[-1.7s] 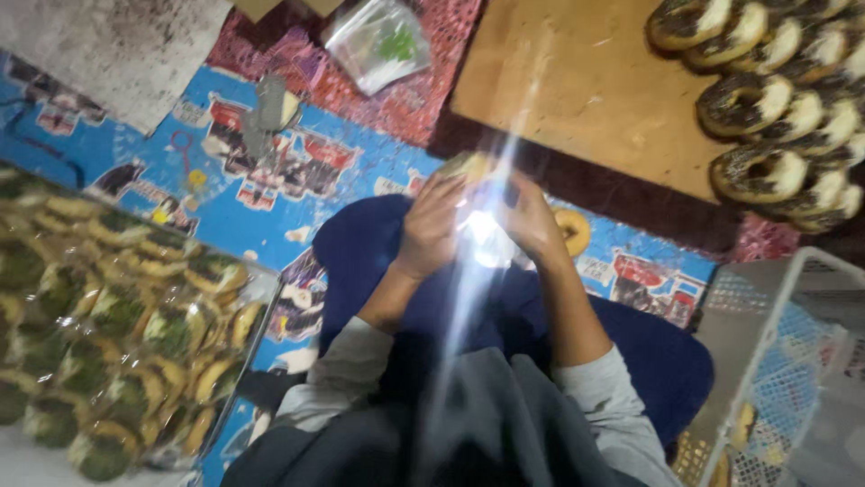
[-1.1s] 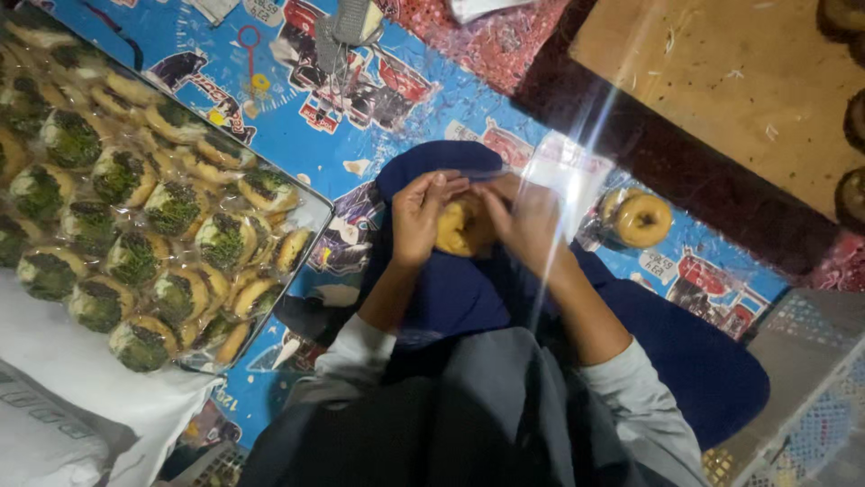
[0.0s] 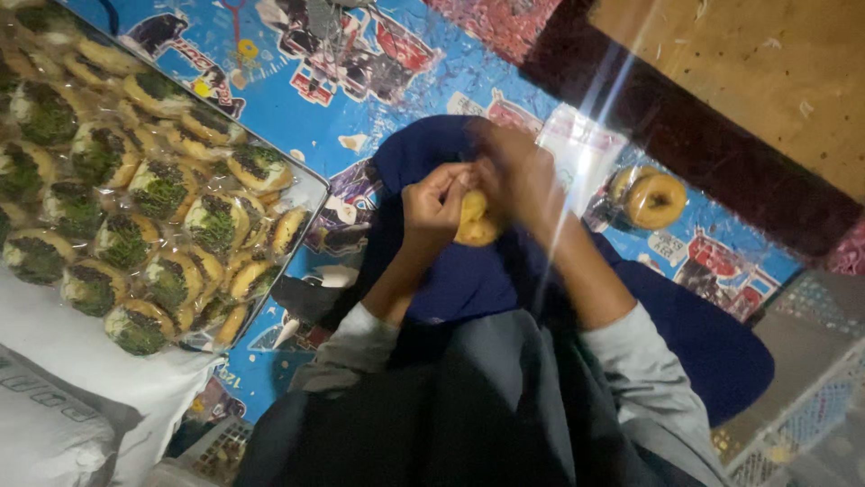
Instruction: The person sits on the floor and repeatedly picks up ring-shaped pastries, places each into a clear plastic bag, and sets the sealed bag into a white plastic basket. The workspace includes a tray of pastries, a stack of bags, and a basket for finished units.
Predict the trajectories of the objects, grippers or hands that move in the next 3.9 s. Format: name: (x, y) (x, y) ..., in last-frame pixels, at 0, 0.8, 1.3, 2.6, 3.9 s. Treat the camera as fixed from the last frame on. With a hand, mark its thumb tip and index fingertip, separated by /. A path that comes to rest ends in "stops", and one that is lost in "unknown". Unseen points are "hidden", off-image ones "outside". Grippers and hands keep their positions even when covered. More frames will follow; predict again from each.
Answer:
bagged ring pastry: (474, 218) (508, 199) (503, 200) (665, 215) outside
stack of bagged ring pastries: (653, 199) (653, 199) (653, 199) (630, 221) hidden
left hand: (460, 176)/(471, 171) (459, 170)/(471, 177) (465, 227)/(460, 234) (627, 201)/(619, 203) (634, 207)/(646, 193)
right hand: (504, 157)/(495, 126) (541, 172)/(516, 174) (525, 219)/(522, 230) (665, 209)/(640, 208) (663, 219)/(699, 199)

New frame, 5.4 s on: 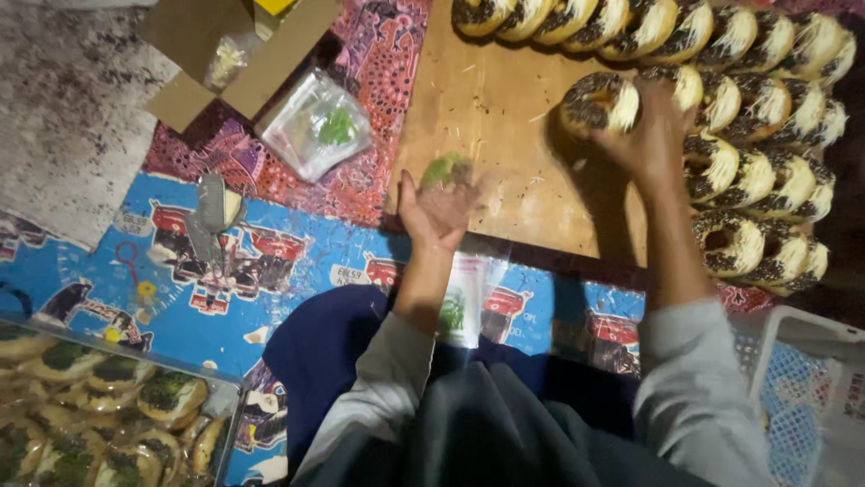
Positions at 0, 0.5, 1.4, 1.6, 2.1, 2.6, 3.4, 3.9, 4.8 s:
ring pastry with sprinkles and cream: (600, 106) (485, 223) (359, 401) (358, 405) (375, 353) (364, 327) (518, 315) (516, 319) (510, 328)
clear plastic bag with green logo: (449, 180) (474, 210) (361, 391) (358, 398) (374, 344) (363, 326) (518, 315) (516, 319) (510, 328)
clear plastic bag with green logo: hidden hidden hidden hidden hidden hidden (466, 289) (468, 288) (400, 159)
left hand: (399, 171)/(439, 161) (441, 208)/(461, 176) (341, 363)/(350, 352) (350, 362)/(357, 353) (352, 373)/(351, 360) (326, 360)/(333, 363) (460, 282)/(463, 273) (448, 263)/(439, 242) (363, 156)/(372, 143)
right hand: (588, 146)/(633, 82) (474, 249)/(517, 198) (371, 385)/(369, 372) (358, 379)/(341, 364) (400, 380)/(396, 341) (429, 329)/(422, 320) (527, 294)/(543, 280) (485, 286)/(486, 269) (499, 57)/outside

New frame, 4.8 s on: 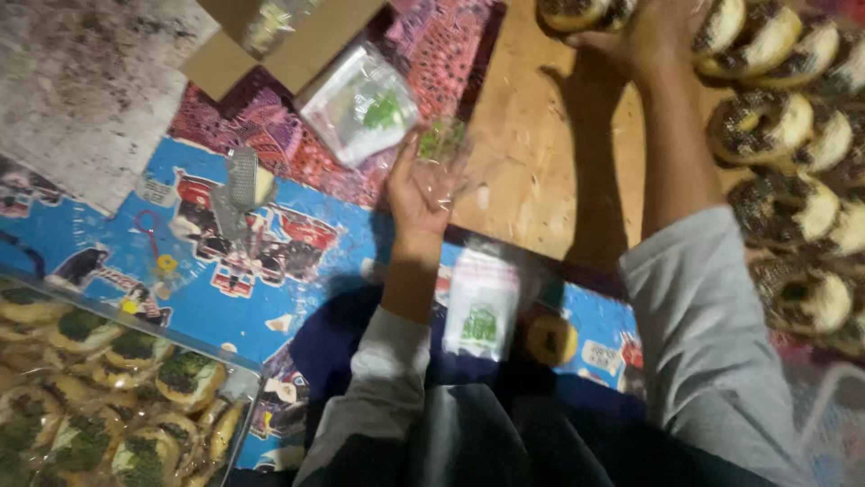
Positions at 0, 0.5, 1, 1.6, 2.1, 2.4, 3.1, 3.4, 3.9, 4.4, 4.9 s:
ring pastry with sprinkles and cream: (578, 11) (529, 182) (485, 204) (427, 346) (392, 400) (390, 400) (396, 339) (417, 334) (562, 326) (560, 360) (560, 360)
clear plastic bag with green logo: (449, 152) (419, 152) (475, 190) (436, 342) (393, 390) (391, 389) (397, 337) (417, 334) (562, 326) (560, 360) (560, 360)
clear plastic bag with green logo: hidden hidden hidden hidden hidden hidden hidden hidden (499, 290) (502, 302) (487, 250)
left hand: (412, 146)/(423, 132) (364, 156)/(400, 124) (500, 254)/(484, 202) (424, 369)/(430, 363) (372, 351)/(378, 338) (358, 381)/(366, 368) (369, 371)/(368, 379) (391, 366)/(389, 378) (491, 277)/(496, 263) (488, 274)/(474, 245) (473, 275)/(452, 230)
right hand: (576, 48)/outside (517, 218)/(551, 146) (481, 235)/(523, 191) (447, 356)/(450, 319) (380, 388)/(368, 373) (450, 313)/(444, 296) (463, 332)/(463, 327) (468, 343)/(468, 336) (584, 309)/(606, 296) (522, 297)/(527, 281) (497, 295)/(507, 257)

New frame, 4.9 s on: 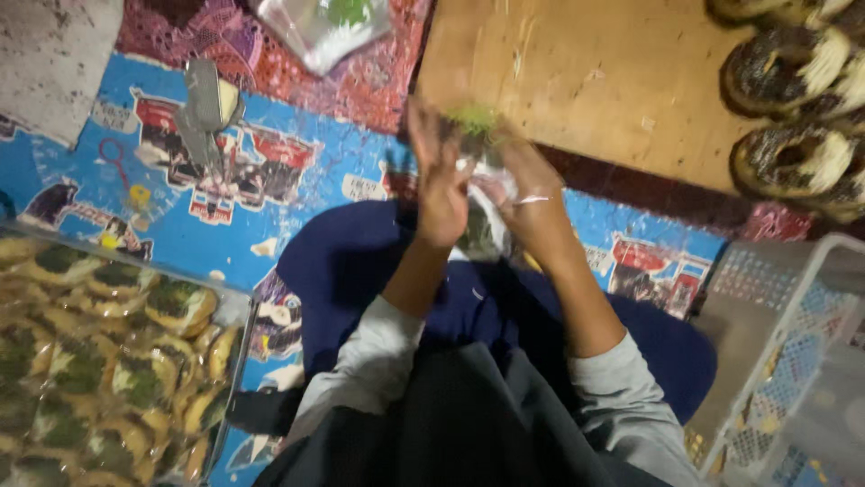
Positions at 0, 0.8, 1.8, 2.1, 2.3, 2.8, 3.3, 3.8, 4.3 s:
ring pastry with sprinkles and cream: hidden outside (462, 165) (524, 208) (501, 188) (512, 209) (526, 207) (555, 256) (520, 197)
clear plastic bag with green logo: (473, 139) (382, 68) (435, 105) (422, 102) (467, 126) (469, 143) (481, 144) (474, 161) (515, 172)
left hand: (456, 158)/(432, 112) (324, 53)/(354, 23) (389, 110)/(407, 75) (385, 106)/(405, 82) (439, 129)/(470, 124) (407, 146)/(447, 115) (441, 172)/(436, 138) (436, 150)/(433, 137) (530, 240)/(501, 194)
right hand: (483, 183)/(492, 136) outside (470, 204)/(509, 152) (522, 241)/(555, 173) (499, 228)/(541, 175) (499, 231)/(543, 184) (522, 237)/(558, 182) (552, 274)/(577, 218) (517, 226)/(556, 190)

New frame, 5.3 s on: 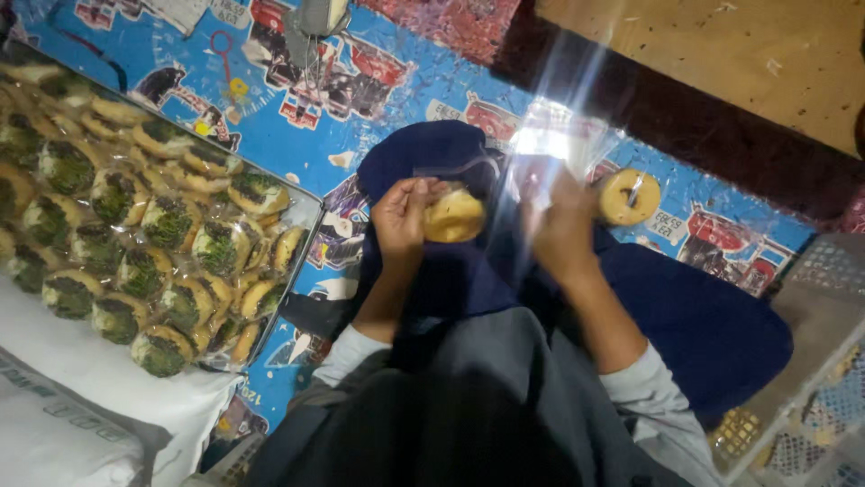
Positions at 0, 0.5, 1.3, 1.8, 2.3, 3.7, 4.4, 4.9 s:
ring pastry with sprinkles and cream: (453, 215) (457, 216) (464, 216) (462, 203) (604, 202) outside outside outside
clear plastic bag with green logo: (454, 208) (449, 200) (464, 211) (462, 201) (604, 202) outside outside outside
clear plastic bag with green logo: hidden hidden hidden hidden hidden (551, 156) (587, 154) (627, 159)
left hand: (422, 182)/(434, 182) (439, 189)/(444, 181) (426, 184)/(442, 188) (433, 214)/(430, 231) (569, 190)/(558, 183) (543, 146)/(544, 127) (581, 158)/(592, 150) (633, 137)/(638, 122)
right hand: (514, 193)/(513, 178) (462, 180)/(449, 151) (493, 181)/(482, 184) (506, 209)/(509, 207) (628, 186)/(614, 188) (850, 299)/outside (610, 152)/(635, 127) (679, 159)/(690, 135)

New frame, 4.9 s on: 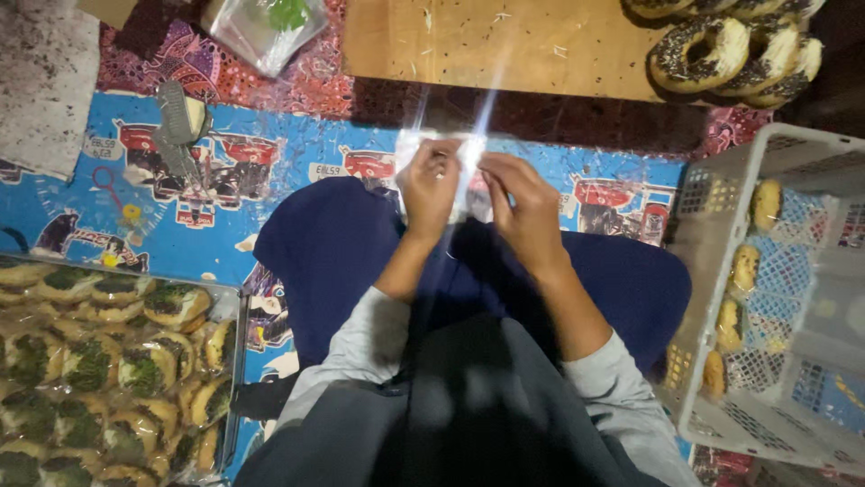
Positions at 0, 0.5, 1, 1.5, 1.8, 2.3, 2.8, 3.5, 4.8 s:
ring pastry with sprinkles and cream: (697, 55) (697, 55) (687, 59) (489, 132) (487, 104) (363, 212) (315, 283) (340, 274) (494, 190)
clear plastic bag with green logo: (457, 176) (507, 124) (490, 108) (479, 113) (484, 94) (388, 204) (339, 268) (356, 265) (500, 193)
left hand: (462, 154)/(459, 142) (505, 112)/(502, 93) (431, 93)/(471, 81) (428, 101)/(463, 64) (494, 166)/(451, 139) (369, 221)/(368, 213) (329, 245)/(329, 236) (285, 238)/(312, 222) (434, 182)/(435, 178)
right hand: (490, 164)/(486, 144) (517, 172)/(520, 142) (658, 103)/(720, 17) (480, 171)/(520, 101) (490, 140)/(531, 84) (409, 211)/(402, 189) (324, 257)/(299, 245) (382, 240)/(372, 227) (504, 169)/(522, 152)

